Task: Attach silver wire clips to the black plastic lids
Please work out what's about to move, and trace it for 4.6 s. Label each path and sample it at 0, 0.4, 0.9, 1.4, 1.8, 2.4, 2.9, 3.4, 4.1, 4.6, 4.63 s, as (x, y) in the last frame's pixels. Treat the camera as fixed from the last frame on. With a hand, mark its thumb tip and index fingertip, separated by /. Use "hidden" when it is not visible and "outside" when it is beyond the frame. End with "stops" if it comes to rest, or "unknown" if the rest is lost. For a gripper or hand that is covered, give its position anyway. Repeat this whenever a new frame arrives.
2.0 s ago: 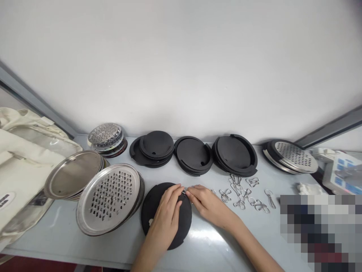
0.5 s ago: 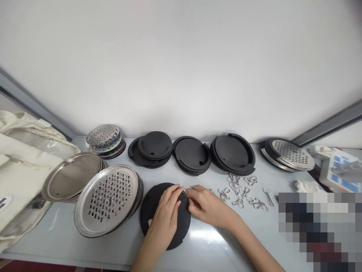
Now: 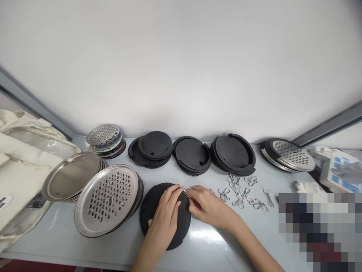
right hand: (193, 201)/(194, 206) (193, 200)/(195, 206) (193, 201)/(195, 206) (194, 201)/(194, 205) (194, 200)/(196, 205) (192, 200)/(195, 205) (191, 199)/(194, 205) (190, 198)/(195, 205) (187, 191)/(190, 203) (189, 193)/(192, 204) (190, 193)/(192, 204)

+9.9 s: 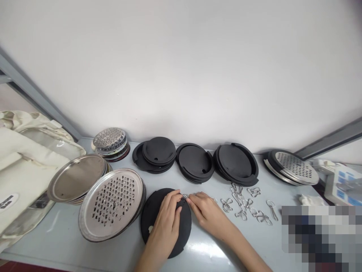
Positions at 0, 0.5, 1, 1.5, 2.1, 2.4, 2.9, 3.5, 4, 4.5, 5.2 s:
silver wire clip: (185, 197) (185, 197) (185, 198) (184, 200) (185, 232) (186, 230) stops
black plastic lid with white sticker: (166, 223) (166, 223) (165, 222) (165, 224) (157, 248) stops
left hand: (178, 207)/(184, 199) (179, 207)/(186, 193) (179, 208)/(186, 195) (177, 210)/(183, 209) (177, 241)/(182, 239) (182, 240)/(190, 230) (183, 239)/(190, 229) (182, 238)/(190, 229) (181, 240)/(190, 229) (181, 238)/(191, 231) (182, 238)/(191, 234)
right hand: (190, 199)/(192, 210) (189, 199)/(190, 209) (189, 201)/(193, 213) (186, 202)/(196, 215) (187, 233)/(199, 253) (187, 233)/(199, 250) (187, 233)/(193, 248) (188, 235)/(195, 250) stops

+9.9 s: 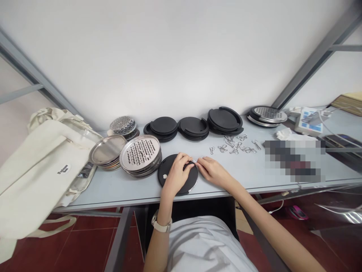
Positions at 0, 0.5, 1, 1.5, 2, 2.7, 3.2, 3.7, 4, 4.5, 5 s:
right hand: (198, 165)/(199, 170) (201, 161)/(203, 168) (197, 164)/(199, 169) (197, 166)/(198, 171) (197, 167)/(199, 171) (197, 165)/(200, 171) (197, 166)/(201, 172) (197, 166)/(202, 171) (197, 166)/(202, 172) (201, 163)/(208, 170) (197, 164)/(200, 169)

